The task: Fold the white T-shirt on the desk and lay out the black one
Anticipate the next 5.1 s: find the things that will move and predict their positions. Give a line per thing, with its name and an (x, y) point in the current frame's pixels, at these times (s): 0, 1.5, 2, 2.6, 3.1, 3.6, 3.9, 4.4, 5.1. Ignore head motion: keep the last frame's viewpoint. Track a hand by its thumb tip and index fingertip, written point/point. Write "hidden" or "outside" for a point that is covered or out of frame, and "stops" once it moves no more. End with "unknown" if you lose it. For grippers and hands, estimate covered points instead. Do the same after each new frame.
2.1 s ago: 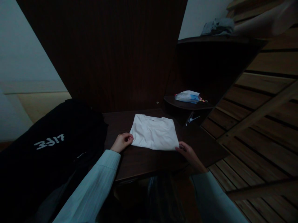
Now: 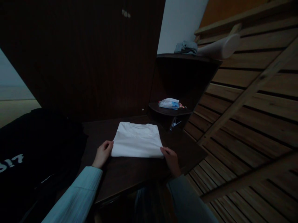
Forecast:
white T-shirt: (137, 140) (137, 141) (143, 146) (143, 144) (144, 129) (144, 125) stops
left hand: (114, 142)/(113, 146) (113, 145)/(110, 151) (122, 149)/(118, 152) (118, 145)/(116, 149) (119, 146)/(118, 150) (124, 141)/(126, 137) (127, 138)/(129, 134) (127, 136)/(131, 134) (130, 139)/(132, 137)
right hand: (161, 148)/(160, 150) (160, 151)/(162, 153) (167, 145)/(168, 141) (138, 157)/(139, 147) (139, 138)/(141, 132) (135, 132)/(137, 131) (129, 134)/(131, 133) (132, 132)/(133, 134) (132, 131)/(132, 132)

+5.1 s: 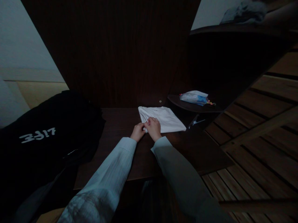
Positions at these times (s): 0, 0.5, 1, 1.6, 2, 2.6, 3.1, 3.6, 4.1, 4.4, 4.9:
left hand: (143, 130)/(146, 129) (144, 133)/(148, 126) (145, 130)/(148, 125) (144, 130)/(143, 122) (143, 129)/(145, 129) (143, 129)/(146, 128) (143, 132)/(146, 132) (148, 134)/(146, 134) (147, 132)/(146, 134) (147, 135)/(146, 136) (146, 132)/(144, 131)
right hand: (147, 122)/(147, 124) (148, 121)/(148, 123) (149, 120)/(149, 122) (145, 124)/(148, 125) (147, 123)/(147, 124) (147, 123)/(147, 124) (144, 123)/(147, 125) (139, 121)/(145, 122) (143, 108)/(145, 110) (137, 114)/(140, 116) (138, 115)/(139, 118)

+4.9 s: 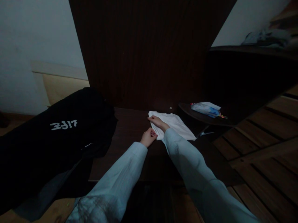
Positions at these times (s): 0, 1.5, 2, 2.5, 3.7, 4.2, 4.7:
right hand: (148, 118)/(149, 121) (156, 132)/(158, 131) (161, 128)/(160, 131) (160, 129)/(160, 131) (158, 129)/(160, 133) (161, 126)/(161, 131) (155, 132)/(153, 127)

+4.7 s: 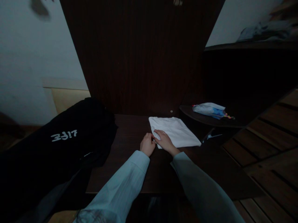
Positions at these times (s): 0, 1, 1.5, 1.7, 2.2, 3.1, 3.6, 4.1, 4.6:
left hand: (152, 142)/(154, 139) (156, 142)/(158, 140) (156, 141)/(157, 140) (156, 144)/(158, 143) (161, 145)/(158, 148) (153, 141)/(152, 142) (147, 148)/(147, 149) (104, 179)/(101, 183) (50, 204)/(48, 199)
right hand: (155, 137)/(154, 132) (158, 126)/(158, 130) (161, 123)/(161, 127) (156, 127)/(157, 130) (155, 128)/(156, 131) (152, 133)/(150, 128) stops

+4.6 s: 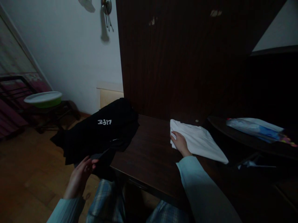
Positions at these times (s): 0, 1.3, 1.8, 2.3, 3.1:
black T-shirt with yellow and white print: (101, 126) hidden hidden (134, 123) (136, 132)
right hand: (171, 136)/(171, 133) (171, 136)/(170, 133) (171, 136)/(170, 133) (155, 141)/(158, 144) (152, 144)/(153, 137)

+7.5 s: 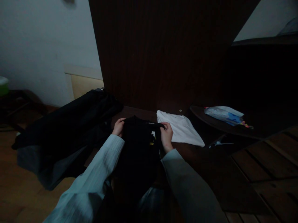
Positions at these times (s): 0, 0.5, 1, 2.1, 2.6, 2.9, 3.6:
black T-shirt with yellow and white print: (139, 155) (139, 161) (138, 159) (140, 159) (140, 160) (145, 162) (142, 158)
left hand: (127, 122)/(127, 119) (137, 127)/(135, 121) (122, 118)/(121, 117) (128, 118)/(127, 117) (136, 130)/(132, 131) (138, 138)/(137, 135) (125, 121)/(123, 119)
right hand: (161, 128)/(160, 124) (171, 127)/(170, 124) (161, 127)/(161, 125) (168, 124)/(170, 119) (174, 125)/(175, 122) (189, 127)/(187, 125) (181, 124)/(181, 123)

